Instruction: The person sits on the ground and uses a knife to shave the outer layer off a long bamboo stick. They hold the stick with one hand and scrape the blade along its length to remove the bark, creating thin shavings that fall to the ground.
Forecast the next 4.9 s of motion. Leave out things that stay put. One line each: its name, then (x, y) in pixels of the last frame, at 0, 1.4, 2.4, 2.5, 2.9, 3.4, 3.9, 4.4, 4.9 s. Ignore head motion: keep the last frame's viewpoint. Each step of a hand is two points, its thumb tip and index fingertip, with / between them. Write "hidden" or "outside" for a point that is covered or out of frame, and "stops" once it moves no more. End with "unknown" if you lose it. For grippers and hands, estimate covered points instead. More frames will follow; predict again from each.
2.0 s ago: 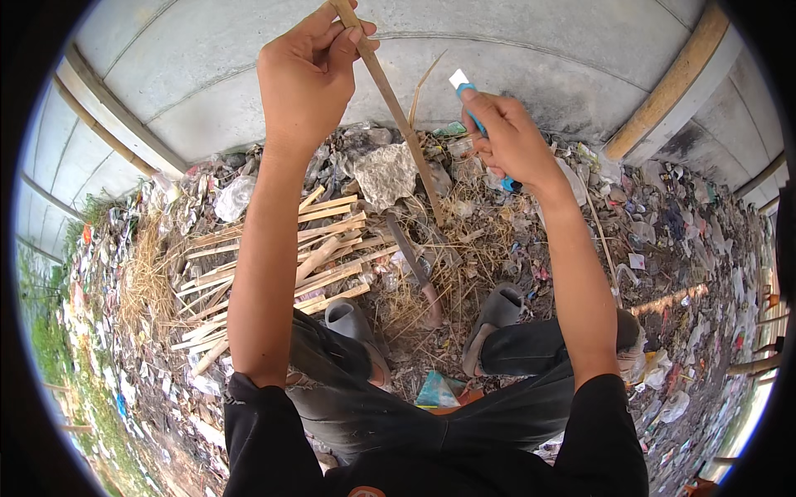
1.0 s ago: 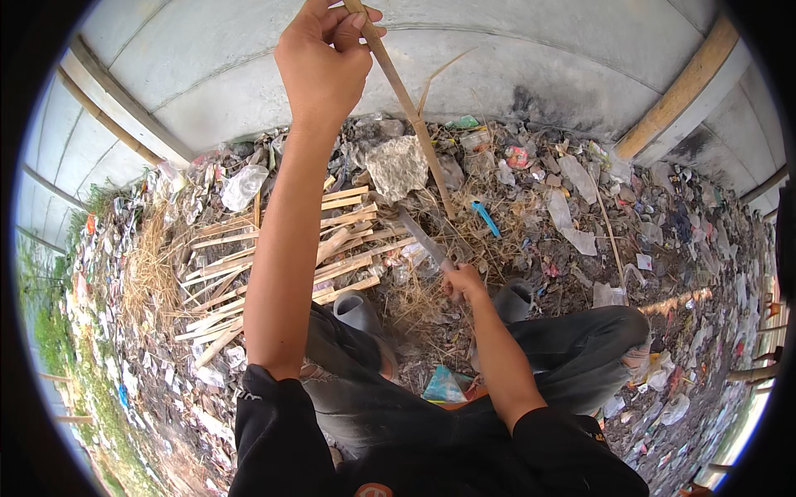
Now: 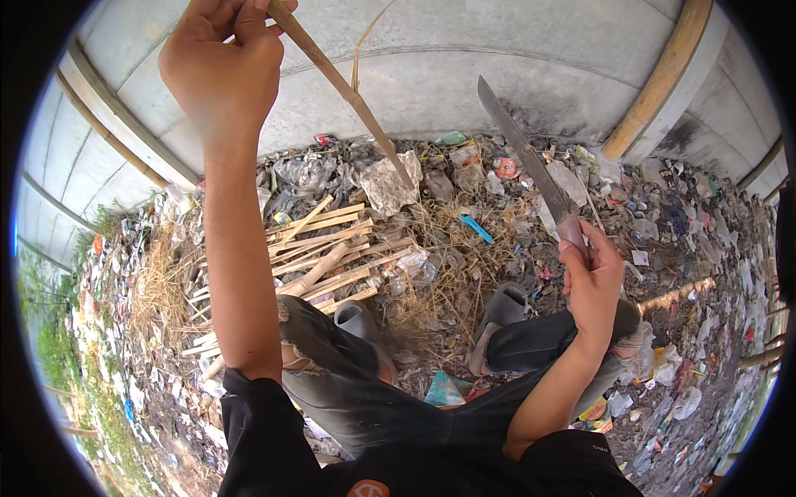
long bamboo stick: (341, 84) (360, 79) (369, 79) (378, 77) (388, 76) (388, 68) (399, 83) (393, 78) (388, 73)
machete with wooden handle: (541, 176) (527, 176) (528, 161) (558, 139) (476, 143) (489, 148) (444, 157) (599, 125) (443, 175)
left hand: outside (314, 5)/outside (332, 9)/outside (345, 5)/outside outside outside outside outside outside
right hand: (566, 243)/(574, 224) (534, 248)/(543, 228) (524, 244)/(539, 222) (522, 236)/(543, 211) (468, 241)/(487, 194) (485, 205)/(480, 177) (435, 229)/(454, 189) (541, 183)/(562, 133) (446, 216)/(443, 200)

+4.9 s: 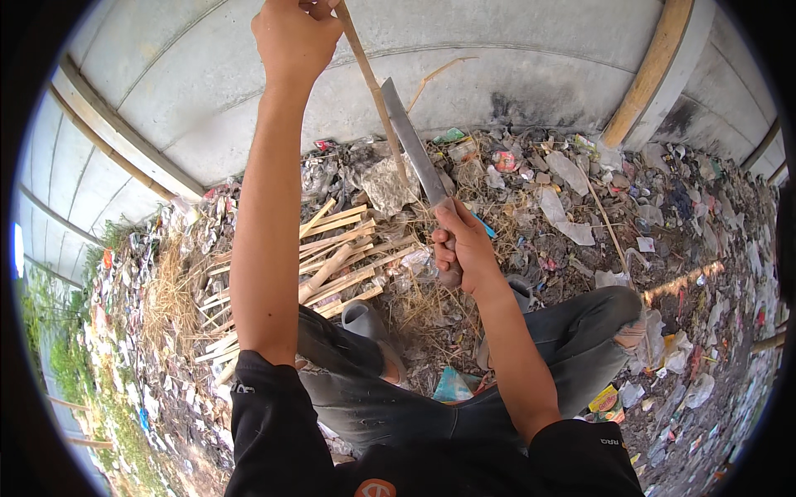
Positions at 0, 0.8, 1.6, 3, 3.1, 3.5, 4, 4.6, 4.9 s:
long bamboo stick: (371, 78) (372, 83) (359, 79) (366, 82) (373, 80) (368, 78) (344, 85) (348, 85) (357, 82)
machete with wooden handle: (425, 171) (419, 189) (414, 205) (429, 186) (437, 159) (409, 183) (424, 180) stops
left hand: (316, 1)/outside (322, 5)/(326, 1) (300, 0)/outside outside outside outside outside outside outside
right hand: (440, 212)/(438, 196) (430, 237)/(440, 215) (417, 243)/(427, 231) (440, 195)/(437, 205) (438, 182)/(440, 187) (411, 230)/(421, 220) (427, 209)/(429, 212) stops

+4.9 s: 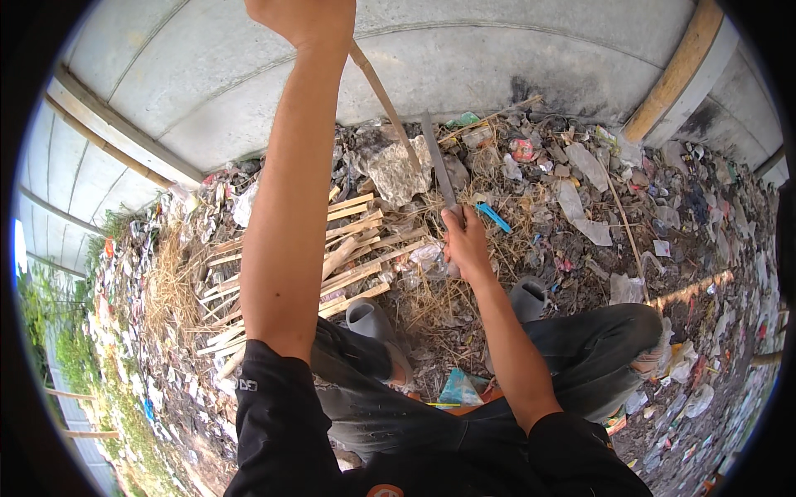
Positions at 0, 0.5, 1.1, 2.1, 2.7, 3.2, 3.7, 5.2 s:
long bamboo stick: (362, 62) (358, 62) (341, 58) (334, 71) (345, 68) (364, 65) (397, 60) (291, 109)
machete with wooden handle: (442, 174) (439, 170) (427, 158) (448, 149) (453, 133) (452, 181) (467, 177) (585, 267)
left hand: outside outside outside outside outside outside outside (161, 61)/(178, 75)
right hand: (445, 212)/(449, 210) (443, 211)/(453, 205) (423, 220)/(430, 211) (440, 209)/(444, 203) (455, 182)/(458, 184) (464, 209)/(466, 212) (478, 198)/(481, 215) (511, 236)/(519, 230)

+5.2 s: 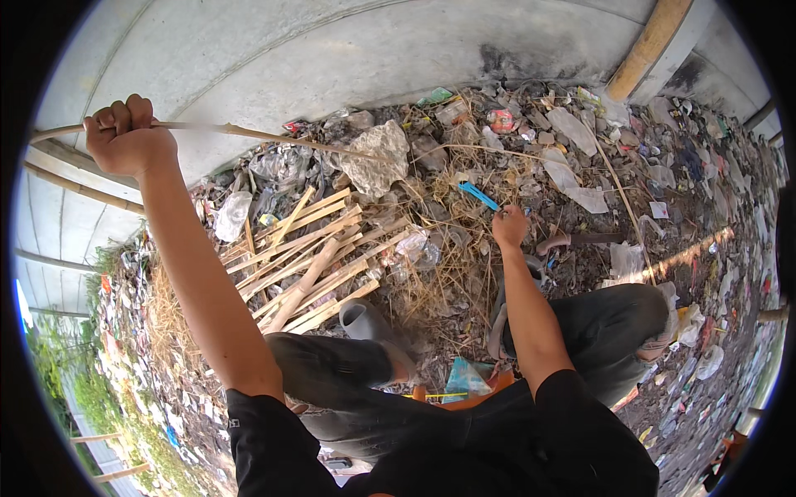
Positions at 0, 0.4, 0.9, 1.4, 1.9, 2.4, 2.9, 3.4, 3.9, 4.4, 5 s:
long bamboo stick: (233, 129) (229, 154) (201, 142) (230, 257) (321, 281) (170, 286) (208, 178) (200, 144) (249, 100) (307, 78) (331, 73)
machete with wooden handle: (585, 240) (585, 240) (585, 240) (585, 240) (585, 240) (585, 240) (585, 240) (585, 240) (592, 201) (444, 79) (536, 148)
blue utility knife: (480, 196) (462, 181) (413, 180) (345, 249) (509, 256) (420, 257) (415, 281) stops
left hand: (92, 119)/(111, 127) (84, 154)/(95, 169) (83, 144)/(106, 147) (102, 412)/(141, 363) (218, 412)/(211, 349) unknown
right hand: (499, 215)/(508, 207) (474, 201)/(482, 190) (438, 165)/(441, 184) (332, 174)/(336, 180) (442, 117)/(461, 134) (387, 240)/(401, 251) (530, 235)/(549, 230) (541, 236)/(557, 237) (553, 185)/(555, 189) (462, 151)/(448, 149) (529, 276)/(526, 197)

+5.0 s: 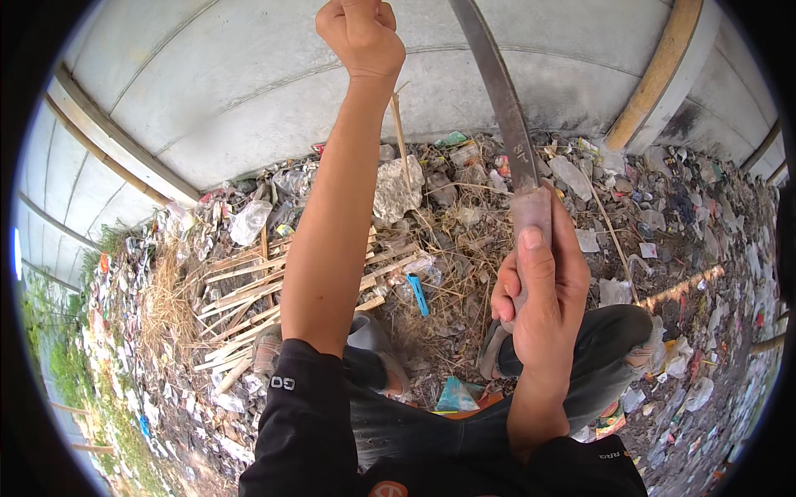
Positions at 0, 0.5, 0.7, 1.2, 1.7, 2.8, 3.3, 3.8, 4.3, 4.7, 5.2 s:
long bamboo stick: (394, 99) (388, 78) (372, 79) (375, 64) (363, 70) (344, 74) (361, 75) (347, 70) (360, 81) (362, 83) (372, 76)
machete with wooden handle: (515, 137) (456, 185) (472, 172) (504, 213) (459, 198) (532, 157) (480, 193) (470, 204) (468, 179) (418, 210) (431, 181)
left hand: outside/(356, 20) outside outside outside outside outside outside outside outside outside outside
right hand: (520, 236)/(518, 195) (462, 270)/(469, 237) (495, 253)/(489, 218) (499, 256)/(495, 237) (492, 248)/(482, 234) (551, 231)/(533, 212) (497, 265)/(491, 245) (478, 262)/(472, 246) (503, 241)/(484, 226) (467, 273)/(464, 248) (458, 274)/(459, 251)

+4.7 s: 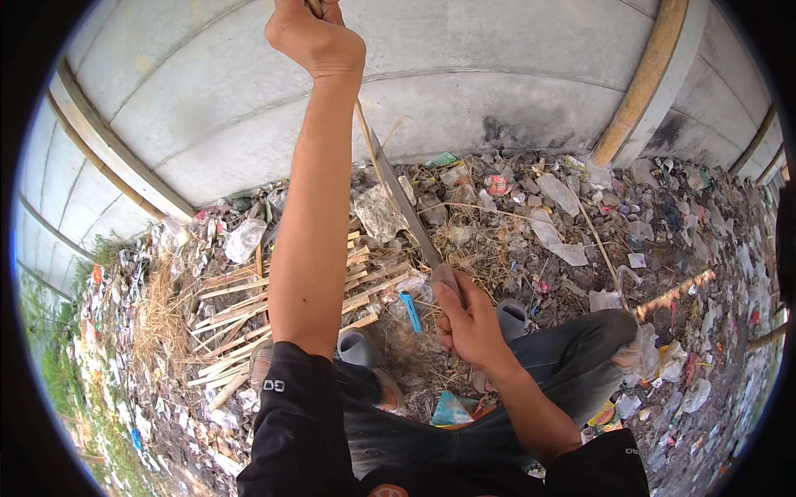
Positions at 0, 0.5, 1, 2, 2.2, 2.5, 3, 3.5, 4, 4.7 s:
long bamboo stick: (359, 109) (368, 103) (349, 103) (335, 90) (294, 98) (282, 123) (294, 128) (351, 112) (334, 111) (319, 116)
machete with wooden handle: (414, 224) (414, 202) (539, 143) (432, 239) (459, 166) (461, 164) (395, 223) (419, 195) (484, 163) (401, 257)
left hand: (241, 3)/(308, 6) outside (228, 5)/(289, 9) (216, 17)/(282, 24) (176, 41)/(242, 30) (232, 111)/(286, 108) (290, 125)/(322, 145) (336, 114)/(355, 133) (324, 111)/(345, 123) (296, 120)/(317, 131)
right hand: (457, 285)/(454, 263) (449, 287)/(450, 266) (508, 220)/(497, 187) (436, 267)/(432, 287) (457, 209)/(451, 232) (464, 216)/(454, 238) (412, 255)/(415, 274) (430, 245)/(429, 261) (436, 241)/(428, 256) (404, 281)/(406, 289)

